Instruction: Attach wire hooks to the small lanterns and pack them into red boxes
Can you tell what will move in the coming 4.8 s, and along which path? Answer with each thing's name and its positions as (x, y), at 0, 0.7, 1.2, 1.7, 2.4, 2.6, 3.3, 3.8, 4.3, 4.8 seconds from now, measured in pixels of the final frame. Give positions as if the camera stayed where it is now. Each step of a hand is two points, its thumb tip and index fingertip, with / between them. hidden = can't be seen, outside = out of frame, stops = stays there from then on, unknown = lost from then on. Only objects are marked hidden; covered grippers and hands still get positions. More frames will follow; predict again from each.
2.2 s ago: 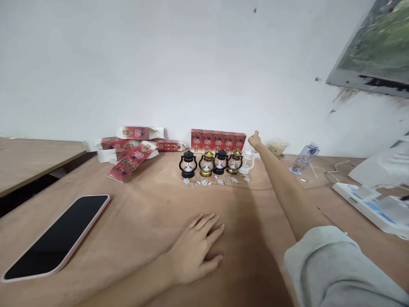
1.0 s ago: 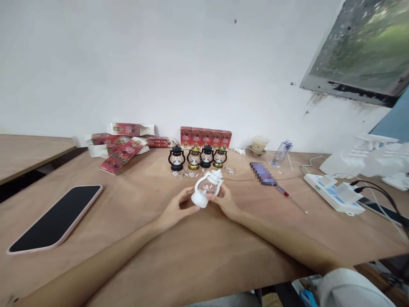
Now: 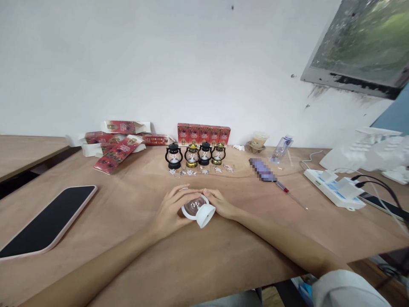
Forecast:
white mini lantern: (197, 208) (192, 195) (188, 189) stops
silver button battery: hidden hidden hidden (200, 202) (206, 185) (201, 188) (188, 187) hidden hidden hidden
silver button battery: hidden hidden hidden (198, 205) (198, 205) (198, 205) (198, 205) (198, 204) (193, 183) (190, 184)
left hand: (197, 213)/(200, 194) (191, 203)/(188, 185) (190, 199)/(185, 182) (189, 197)/(184, 183) (191, 200)/(186, 183) (192, 200)/(187, 183) (189, 198)/(184, 181) stops
right hand: (203, 191)/(194, 195) (225, 172)/(220, 168) (210, 215)/(203, 200) (207, 208)/(199, 202) (207, 188)/(205, 189) (201, 187)/(202, 189) (205, 182)/(205, 184) (198, 205)/(199, 205) (196, 183)/(195, 183) (192, 182)/(192, 183)

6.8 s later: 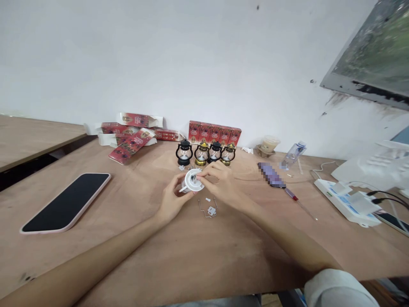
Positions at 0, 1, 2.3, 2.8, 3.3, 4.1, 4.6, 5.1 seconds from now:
white mini lantern: (192, 181) (192, 179) (193, 184) (192, 184) (189, 178) (191, 180) (193, 183) (213, 139)
white battery cover: (212, 211) (212, 210) (198, 184) (198, 183) (192, 178) (194, 180) hidden hidden
left hand: (197, 190)/(191, 176) (196, 188)/(189, 175) (196, 192)/(189, 178) (196, 192)/(190, 178) (193, 187)/(186, 176) (195, 189)/(188, 177) (197, 191)/(189, 176) (178, 175)/(168, 167)
right hand: (198, 176)/(198, 179) (214, 213)/(208, 212) (200, 189)/(199, 192) (202, 188)/(199, 190) (201, 193)/(194, 181) (209, 195)/(209, 196) (191, 194)/(197, 181) (225, 144)/(225, 145)

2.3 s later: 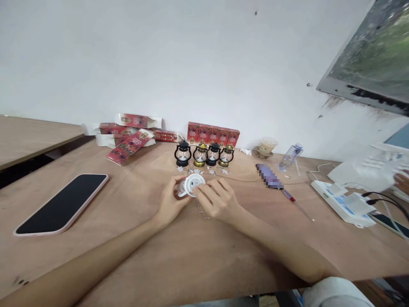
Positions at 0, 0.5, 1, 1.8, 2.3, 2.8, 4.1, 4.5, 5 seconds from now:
white mini lantern: (192, 185) (191, 185) (188, 180) (190, 182) (191, 185) (212, 141) (207, 110) (197, 159) (193, 179)
white battery cover: (196, 185) (196, 184) (191, 179) (192, 181) hidden hidden hidden hidden hidden
left hand: (194, 193)/(187, 179) (194, 193)/(188, 179) (192, 189)/(185, 177) (194, 190)/(186, 178) (195, 193)/(187, 178) (176, 177)/(166, 168) (180, 180)/(176, 178) (180, 182)/(181, 179) (194, 190)/(190, 180)
right hand: (198, 190)/(197, 194) (200, 190)/(197, 191) (199, 194)/(193, 182) (207, 196)/(207, 197) (189, 195)/(195, 182) (223, 146)/(224, 147) (215, 124)/(201, 118) (213, 163)/(200, 163) (201, 199)/(202, 198)

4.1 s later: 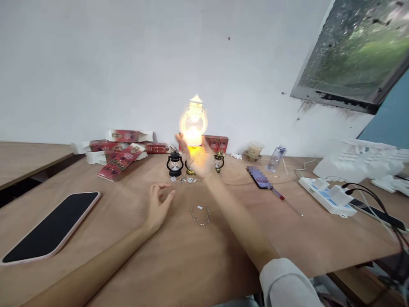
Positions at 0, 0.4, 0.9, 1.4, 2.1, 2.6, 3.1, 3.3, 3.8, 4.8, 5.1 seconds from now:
white mini lantern: (194, 124) (188, 168) (187, 188) (185, 195) (177, 189) (178, 190) (183, 194) (184, 193) (184, 195) (186, 196) (187, 197)
small white plastic tab: (199, 207) (199, 207) hidden hidden hidden (202, 198) (200, 198) (200, 200) stops
left hand: (174, 190)/(171, 188) (174, 192)/(175, 189) (188, 198)/(184, 189) (195, 207)/(187, 191) (176, 187)/(179, 188) (182, 190)/(181, 188) (189, 198)/(188, 192) (191, 203)/(189, 193) (194, 204)/(192, 194) (193, 201)/(191, 195) (192, 201)/(192, 197)
right hand: (202, 135)/(189, 131) (203, 170)/(191, 172) (196, 206)/(196, 205) (198, 210)/(199, 204) (206, 210)/(197, 209) (206, 201)/(201, 200) (203, 200)/(199, 201) (204, 202)/(197, 203) (202, 206)/(198, 211) (205, 207)/(197, 205) (204, 206)/(199, 206)

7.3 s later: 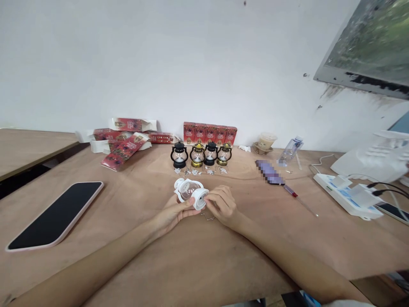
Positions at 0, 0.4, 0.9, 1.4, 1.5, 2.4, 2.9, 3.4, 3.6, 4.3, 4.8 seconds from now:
white mini lantern: (191, 193) (185, 186) (175, 182) (182, 181) (184, 180) (195, 199) (198, 199) (197, 200) stops
wire hook: (208, 214) (208, 214) (204, 210) (215, 189) (221, 178) (217, 195) stops
left hand: (197, 198)/(196, 192) (185, 187)/(188, 184) (172, 180)/(175, 179) (179, 188)/(181, 184) (178, 187)/(180, 182) (189, 193)/(184, 195) (191, 195)/(185, 196) (190, 195)/(183, 198) stops
right hand: (207, 200)/(204, 201) (203, 206)/(200, 198) (205, 222)/(200, 223) (223, 189)/(220, 185) (229, 182)/(227, 179) (220, 188)/(221, 188) (219, 189)/(220, 188) (220, 191)/(218, 189) (220, 196)/(217, 191) (224, 193)/(215, 185) (227, 201)/(212, 188)

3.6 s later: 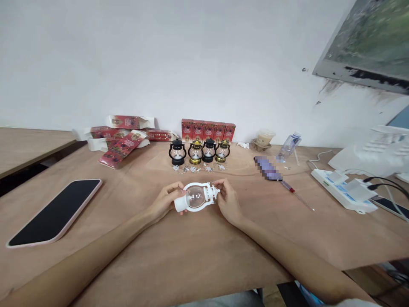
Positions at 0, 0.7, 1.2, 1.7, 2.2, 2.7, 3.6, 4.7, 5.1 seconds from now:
white mini lantern: (196, 197) (196, 197) (196, 198) (196, 198) (198, 199) (197, 185) (206, 186) (212, 181) (207, 186)
left hand: (189, 192)/(183, 195) (189, 192)/(184, 195) (189, 193)/(183, 196) (190, 193)/(184, 196) (192, 196)/(184, 198) (188, 185)/(188, 188) (196, 196)/(191, 192) (193, 198)/(192, 198) (192, 198)/(193, 199)
right hand: (218, 192)/(214, 187) (222, 189)/(213, 181) (224, 197)/(209, 184) (225, 194)/(211, 181) (219, 192)/(209, 184) (214, 182)/(208, 183) (216, 179)/(207, 182) (219, 177)/(219, 174) (214, 182)/(213, 179)

